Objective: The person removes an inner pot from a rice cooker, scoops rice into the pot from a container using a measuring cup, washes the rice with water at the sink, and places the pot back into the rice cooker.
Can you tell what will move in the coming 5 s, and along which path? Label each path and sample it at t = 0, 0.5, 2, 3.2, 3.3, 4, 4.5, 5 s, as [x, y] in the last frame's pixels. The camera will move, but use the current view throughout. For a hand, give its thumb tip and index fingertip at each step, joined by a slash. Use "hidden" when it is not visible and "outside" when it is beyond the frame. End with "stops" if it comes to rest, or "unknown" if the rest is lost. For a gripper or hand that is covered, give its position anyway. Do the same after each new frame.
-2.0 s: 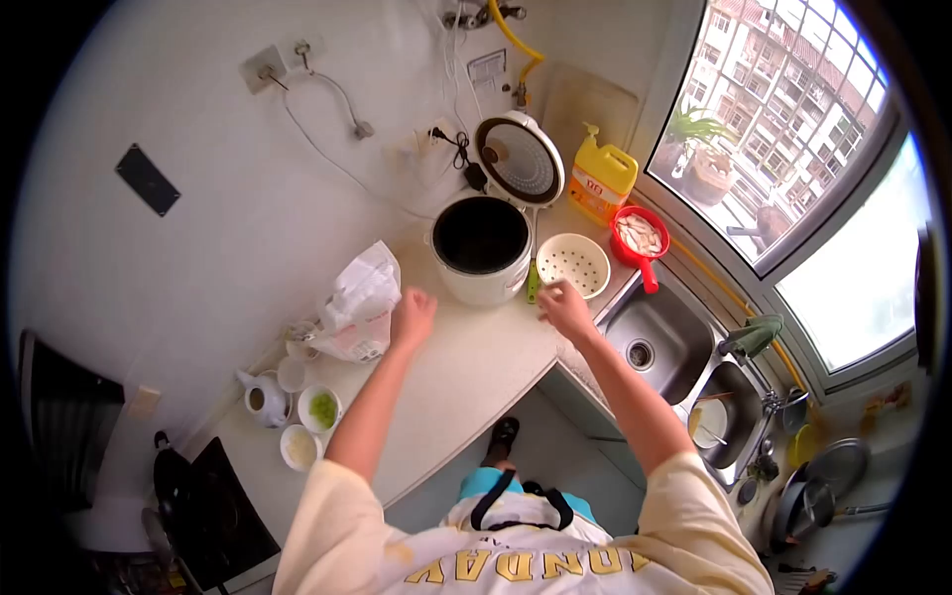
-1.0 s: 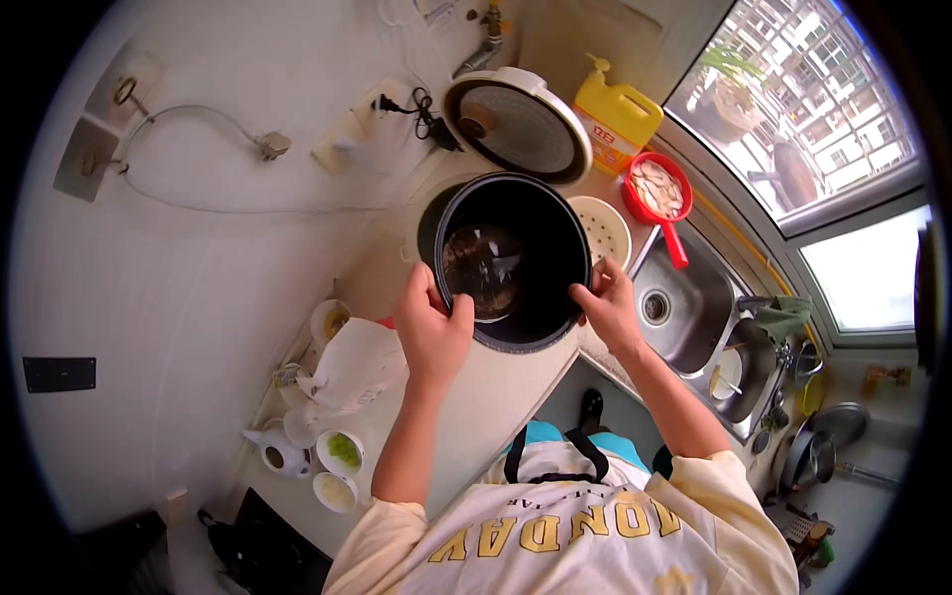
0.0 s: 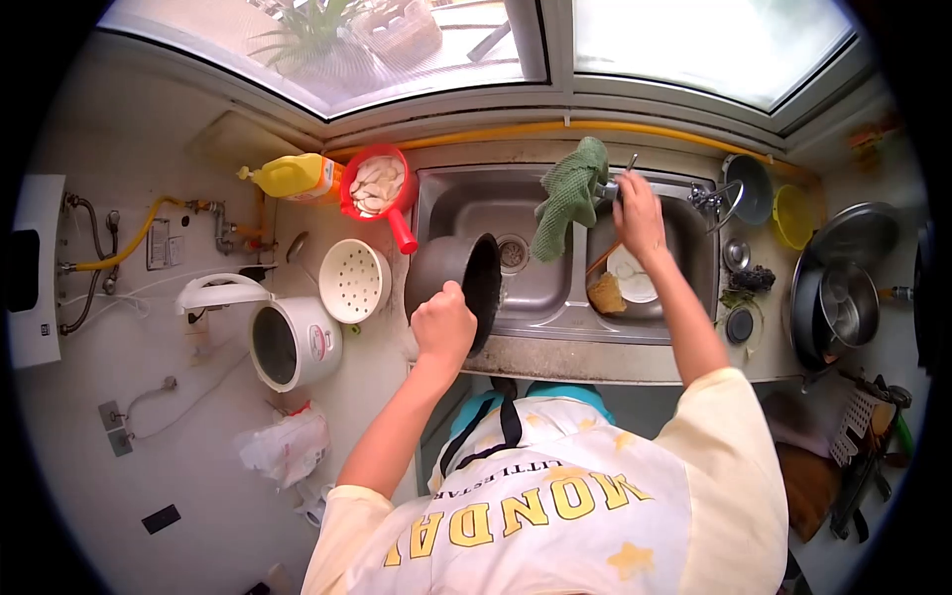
black inner pot: [454, 290] [460, 290] [521, 312] [520, 294] [513, 288] [497, 280] [468, 269] [464, 283]
chrome faucet lever: [631, 167] [631, 189] [631, 185] [631, 185] [631, 185] [628, 170] stops
left hand: [450, 304]/[451, 306] [468, 303]/[471, 309] [477, 330]/[477, 324] [486, 312]/[485, 309] [480, 313]/[480, 313] [463, 302]/[458, 305] [478, 269]/[480, 272] [472, 274]/[474, 276]
right hand: [620, 206]/[618, 185] [636, 214]/[630, 183] [527, 334]/[537, 303] [507, 338]/[511, 339] [518, 332]/[527, 335] [602, 186]/[637, 162] [579, 261]/[588, 235] [574, 328]/[577, 315]

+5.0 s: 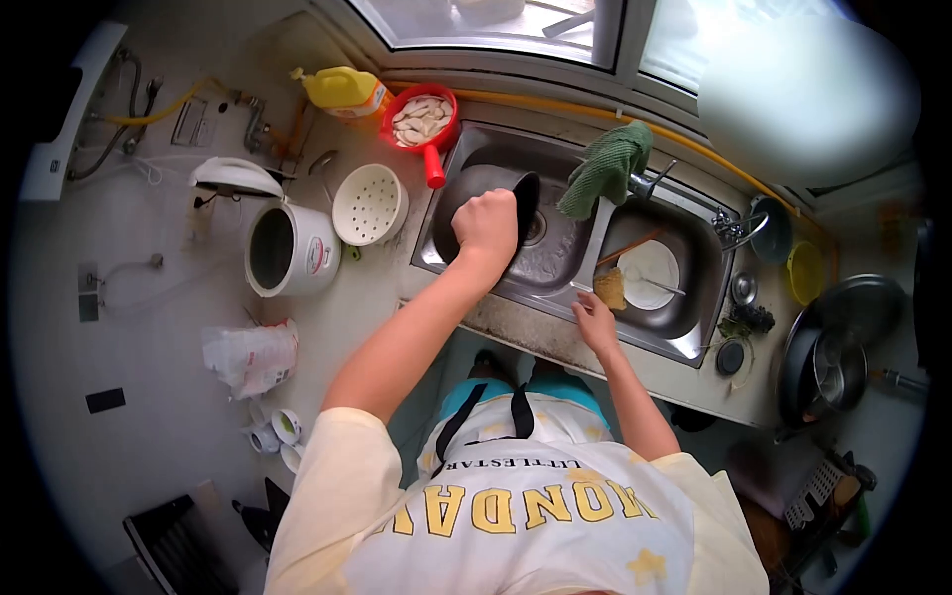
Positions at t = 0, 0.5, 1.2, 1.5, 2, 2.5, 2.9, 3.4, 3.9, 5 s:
black inner pot: [485, 217] [447, 311] [378, 364] [365, 556] outside outside outside outside outside hidden
left hand: [495, 211]/[497, 214] [414, 360]/[412, 365] [449, 587]/[455, 584] outside outside outside outside outside outside unknown
right hand: [574, 304]/[580, 294] [504, 300]/[511, 298] [424, 368]/[427, 372] [348, 549]/[342, 546] outside outside outside outside outside outside

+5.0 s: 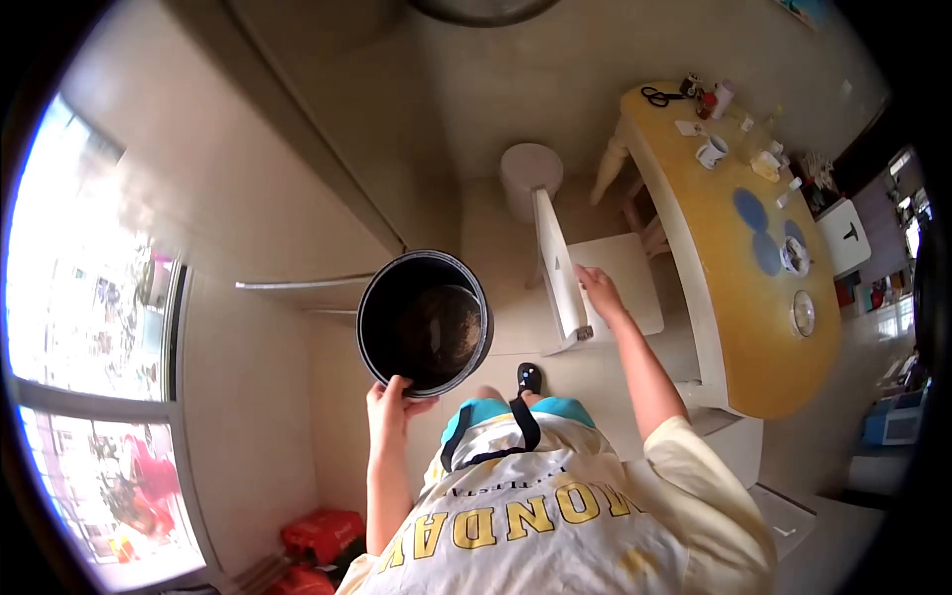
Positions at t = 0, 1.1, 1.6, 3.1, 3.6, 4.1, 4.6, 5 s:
black inner pot: [424, 323] [488, 178] [505, 171] [502, 179] [490, 171] [494, 176] stops
white dining chair: [588, 283] [622, 299] [634, 328] [641, 287] stops
round white container lid: [531, 165] [531, 165] [531, 165] [534, 162] [522, 157] [514, 174] stops
left hand: [401, 378]/[408, 381] [449, 197]/[452, 197] [467, 189]/[471, 192] [500, 190]/[497, 196] [492, 183]/[489, 185] stops
right hand: [577, 268]/[578, 274] [621, 295]/[623, 319] [629, 322]/[647, 339] [552, 180]/[560, 186] [535, 174]/[540, 177] [524, 184]/[530, 186] [534, 180]/[534, 181] [529, 189]/[531, 194]

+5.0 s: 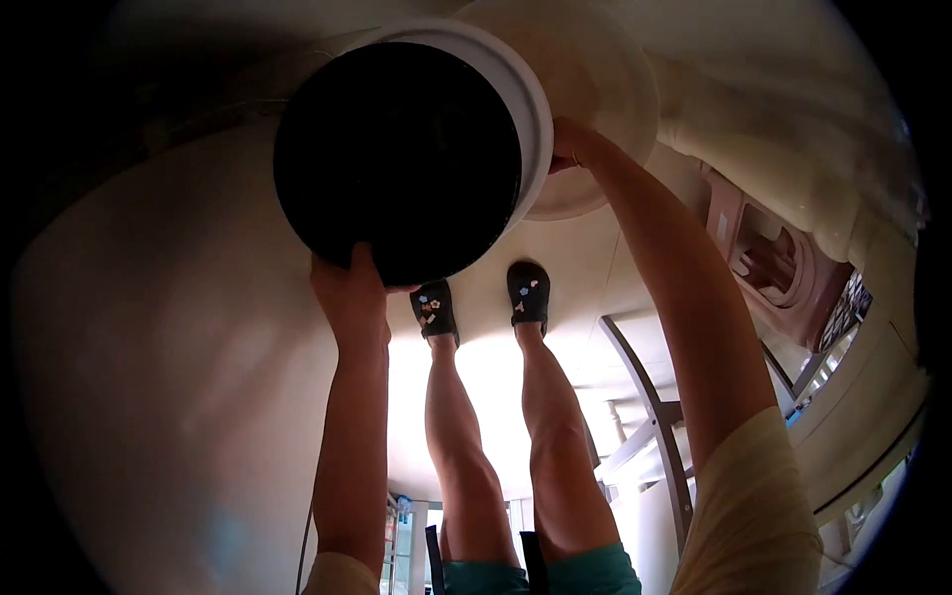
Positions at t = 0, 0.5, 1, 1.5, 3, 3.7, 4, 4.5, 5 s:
round white container lid: [476, 112] [480, 111] [474, 112] [435, 26] [533, 105] [487, 118] [484, 123] [483, 120] [483, 103]
white measuring cup: hidden hidden [607, 88] [495, 123] hidden [605, 114] [602, 140] [627, 135] [439, 254]
left hand: [363, 240]/[344, 224] [370, 246]/[353, 222] [356, 243]/[341, 211] [342, 232]/[331, 209] [354, 240]/[342, 218] [357, 237]/[335, 212] [363, 242]/[339, 216] [357, 236]/[338, 216] [359, 235]/[338, 216]
right hand: [518, 137]/[522, 144] [559, 94]/[564, 92] [612, 128]/[612, 120] [538, 201]/[537, 176] [539, 109]/[546, 110] [611, 151]/[612, 147] [606, 160]/[606, 161] [631, 189]/[630, 173] [488, 214]/[482, 234]

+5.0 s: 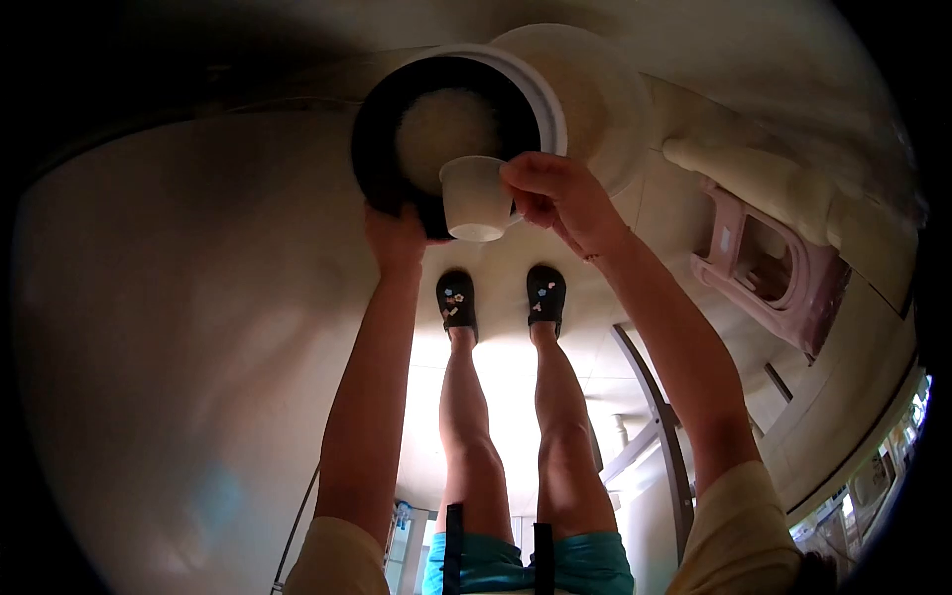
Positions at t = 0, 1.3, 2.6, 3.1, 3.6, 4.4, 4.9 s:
black inner pot: [445, 144] [444, 272] outside outside outside outside outside
round white container lid: [513, 112] [551, 109] hidden hidden hidden hidden hidden
left hand: [406, 205]/[390, 190] [412, 337]/[395, 306] outside outside outside outside outside
right hand: [512, 170]/[507, 186] [642, 122]/[654, 125] outside outside outside outside outside

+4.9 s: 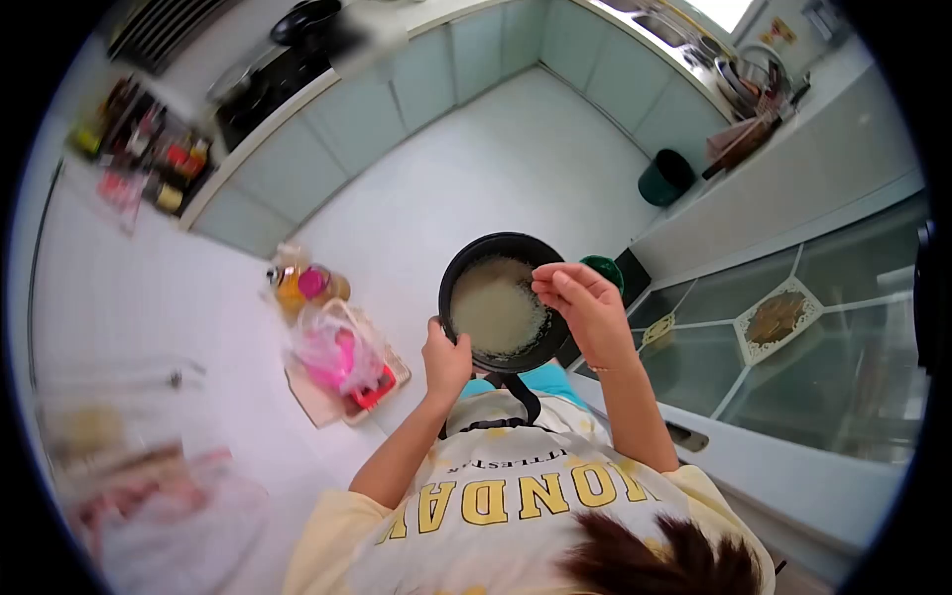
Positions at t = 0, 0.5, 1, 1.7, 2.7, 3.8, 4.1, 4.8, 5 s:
black inner pot: [506, 302] [551, 106] [552, 24] outside outside stops
left hand: [464, 334]/[452, 320] [519, 110]/[510, 109] [530, 22]/[526, 23] outside outside stops
right hand: [559, 278]/[543, 272] [560, 81]/[556, 79] outside [661, 0]/outside outside [610, 1]/[614, 4] [607, 1]/[604, 2] [608, 3]/[612, 5] [606, 0]/[604, 2]

